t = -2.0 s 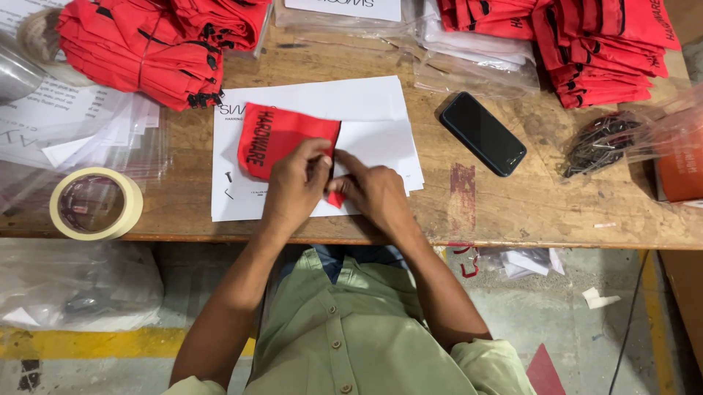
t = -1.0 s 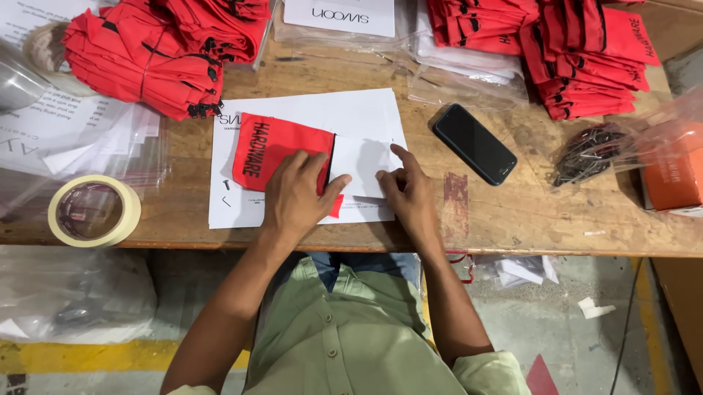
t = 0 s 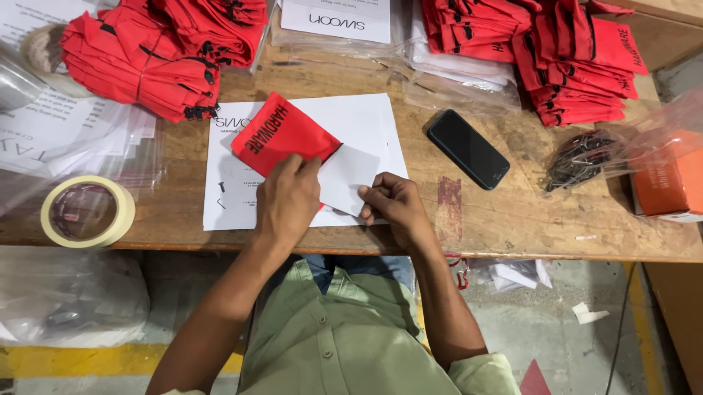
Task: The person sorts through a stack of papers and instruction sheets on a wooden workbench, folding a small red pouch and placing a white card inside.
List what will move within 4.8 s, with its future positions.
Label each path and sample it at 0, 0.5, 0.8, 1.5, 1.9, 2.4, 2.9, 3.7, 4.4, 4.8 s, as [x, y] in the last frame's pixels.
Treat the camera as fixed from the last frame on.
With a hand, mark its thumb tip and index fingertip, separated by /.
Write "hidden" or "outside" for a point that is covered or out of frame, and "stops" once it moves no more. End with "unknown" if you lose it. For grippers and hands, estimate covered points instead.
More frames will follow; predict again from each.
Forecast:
red HARDWARE zip pouch: [285, 143] [309, 143] [335, 148] [343, 144] [372, 155] [624, 67] [606, 47] hidden hidden hidden
left hand: [316, 174]/[320, 157] [341, 179]/[344, 159] [340, 175]/[343, 160] [349, 187]/[351, 164] [329, 204]/[339, 191] [337, 202]/[336, 179] [331, 219]/[327, 200] [364, 231]/[349, 187] [364, 241]/[350, 188] [363, 242]/[350, 186]
right hand: [360, 189]/[365, 195] [353, 188]/[359, 189] [344, 187]/[350, 168] [350, 185]/[353, 172] [368, 176]/[392, 139] [623, 78]/[632, 73] [592, 55]/[664, 32] [394, 235]/[385, 189] [390, 230]/[380, 188] [382, 228]/[375, 186]

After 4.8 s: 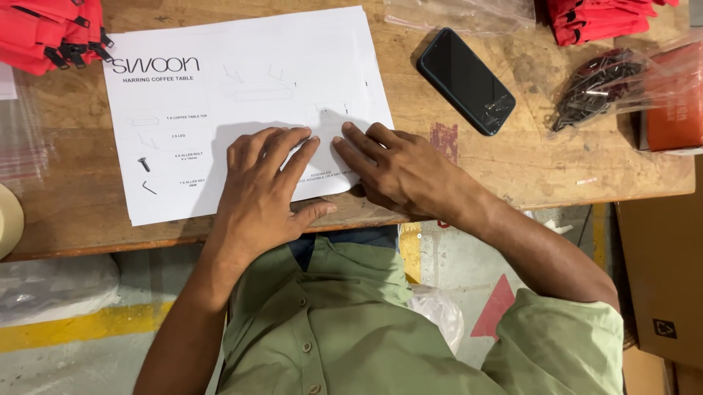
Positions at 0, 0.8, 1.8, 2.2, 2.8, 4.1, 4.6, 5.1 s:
left hand: [332, 211]/[312, 143] [324, 192]/[310, 164] [290, 150]/[256, 137] [296, 156]/[263, 154] [296, 165]/[269, 146] [298, 168]/[288, 166] [288, 154]/[286, 146] [290, 160]/[288, 147]
right hand: [354, 192]/[344, 140] [361, 157]/[349, 135] [422, 282]/[430, 205] [403, 290]/[399, 224] [469, 366]/[449, 329] [416, 137]/[428, 90] [405, 91]/[411, 39] outside

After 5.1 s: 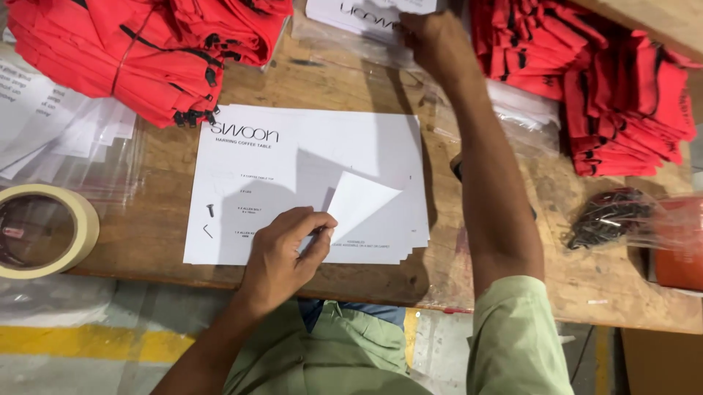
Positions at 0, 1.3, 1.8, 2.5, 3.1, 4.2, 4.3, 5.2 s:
Swoon coffee table instruction sheet: [302, 184] [306, 188] [225, 170] [351, 237] [376, 180] [362, 190] [341, 192] [335, 227]
Swoon care sheet with printed text: [362, 13] [410, 73] [388, 256] [377, 214] [367, 171] hidden hidden hidden
left hand: [329, 233]/[329, 222] [312, 221]/[314, 201] [263, 218]/[246, 188] [381, 323]/[397, 316] [300, 222]/[235, 124] [278, 218]/[262, 190] [257, 201]/[234, 169] [238, 167]/[245, 159]
right hand: [408, 39]/[404, 22] [457, 142]/[443, 143] [472, 251]/[478, 248] [432, 240]/[429, 221] [478, 227]/[532, 180] [431, 206]/[466, 174] [438, 204]/[470, 169] [415, 266]/[436, 223]

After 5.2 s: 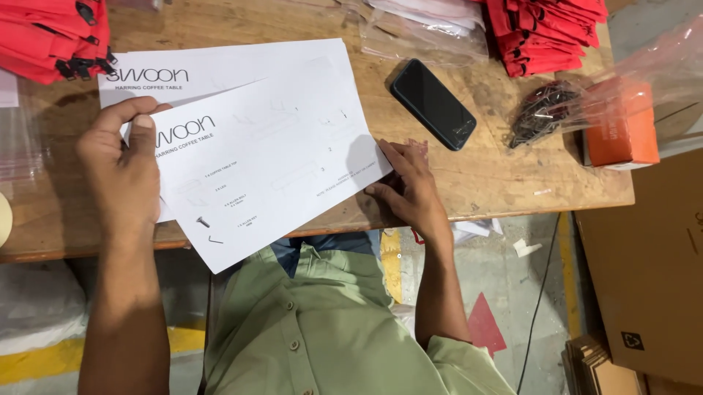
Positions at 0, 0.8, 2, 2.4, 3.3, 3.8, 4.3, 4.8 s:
Swoon coffee table instruction sheet: [275, 165] [271, 159] [222, 152] [224, 152] [221, 155] [229, 147] [236, 145] [242, 148]
left hand: [148, 116]/[156, 107] [147, 111]/[153, 103] [131, 106]/[142, 82] [153, 119]/[138, 86] [152, 127]/[142, 91] [148, 130]/[135, 86] stops
right hand: [368, 190]/[380, 143] [364, 195]/[387, 138] [278, 208]/[242, 184] [277, 209]/[242, 186] [264, 191]/[255, 153] [217, 128]/[217, 79] [232, 126]/[223, 77] [300, 184]/[304, 139]

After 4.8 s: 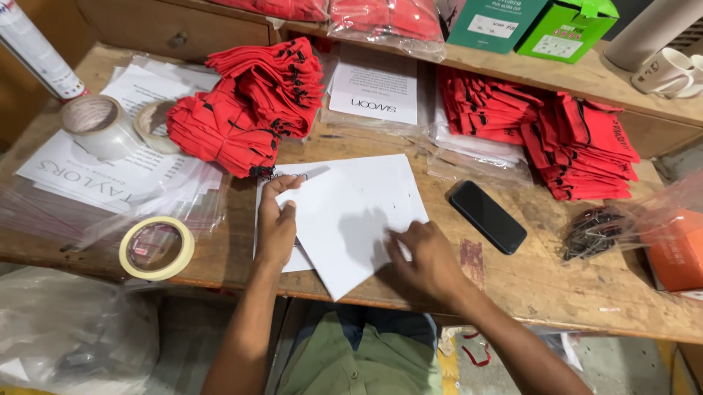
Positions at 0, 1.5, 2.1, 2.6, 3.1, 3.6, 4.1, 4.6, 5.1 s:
Swoon coffee table instruction sheet: [341, 228] [334, 205] [335, 209] [331, 206] [335, 204] [339, 209] [332, 208] [332, 217] [333, 208]
left hand: [289, 206]/[290, 180] [337, 261]/[329, 249] [326, 260]/[327, 253] [325, 264]/[335, 245] [326, 254]/[330, 248] [335, 245]/[372, 222] [338, 246]/[370, 219] [328, 203]/[345, 183] [313, 188]/[319, 161]
right hand: [379, 255]/[385, 226] [355, 244]/[336, 216] [355, 243]/[334, 218] [348, 242]/[334, 215] [371, 234]/[383, 195] [379, 261]/[376, 234] [382, 250]/[379, 223] [379, 255]/[378, 223] [350, 210]/[352, 204]

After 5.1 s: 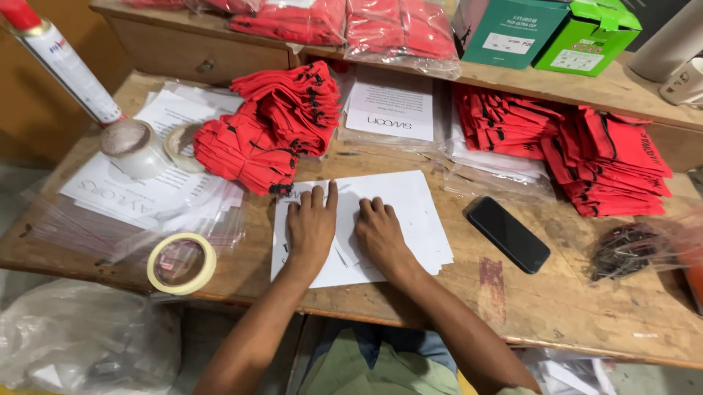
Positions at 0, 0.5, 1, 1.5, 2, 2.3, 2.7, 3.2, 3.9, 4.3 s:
Swoon coffee table instruction sheet: [346, 228] [331, 234] [352, 237] [336, 171] [342, 187] [351, 192] [356, 196] [371, 228] stops
red zip pouch: hidden hidden hidden hidden hidden hidden hidden [307, 70] [267, 70] [292, 68]
left hand: [326, 208]/[331, 182] [320, 207]/[322, 191] [322, 210]/[325, 193] [332, 203]/[321, 186] [319, 207]/[324, 204] [329, 205]/[334, 201] [334, 208]/[338, 206] [336, 224]/[339, 221] stops
right hand: [364, 230]/[366, 224] [343, 207]/[347, 198] [341, 200]/[354, 194] [366, 174]/[369, 177] [426, 200]/[434, 189] [540, 140]/[543, 134] [497, 126]/[492, 117] [319, 67]/[306, 50] [302, 66]/[300, 63] [305, 73]/[303, 67]

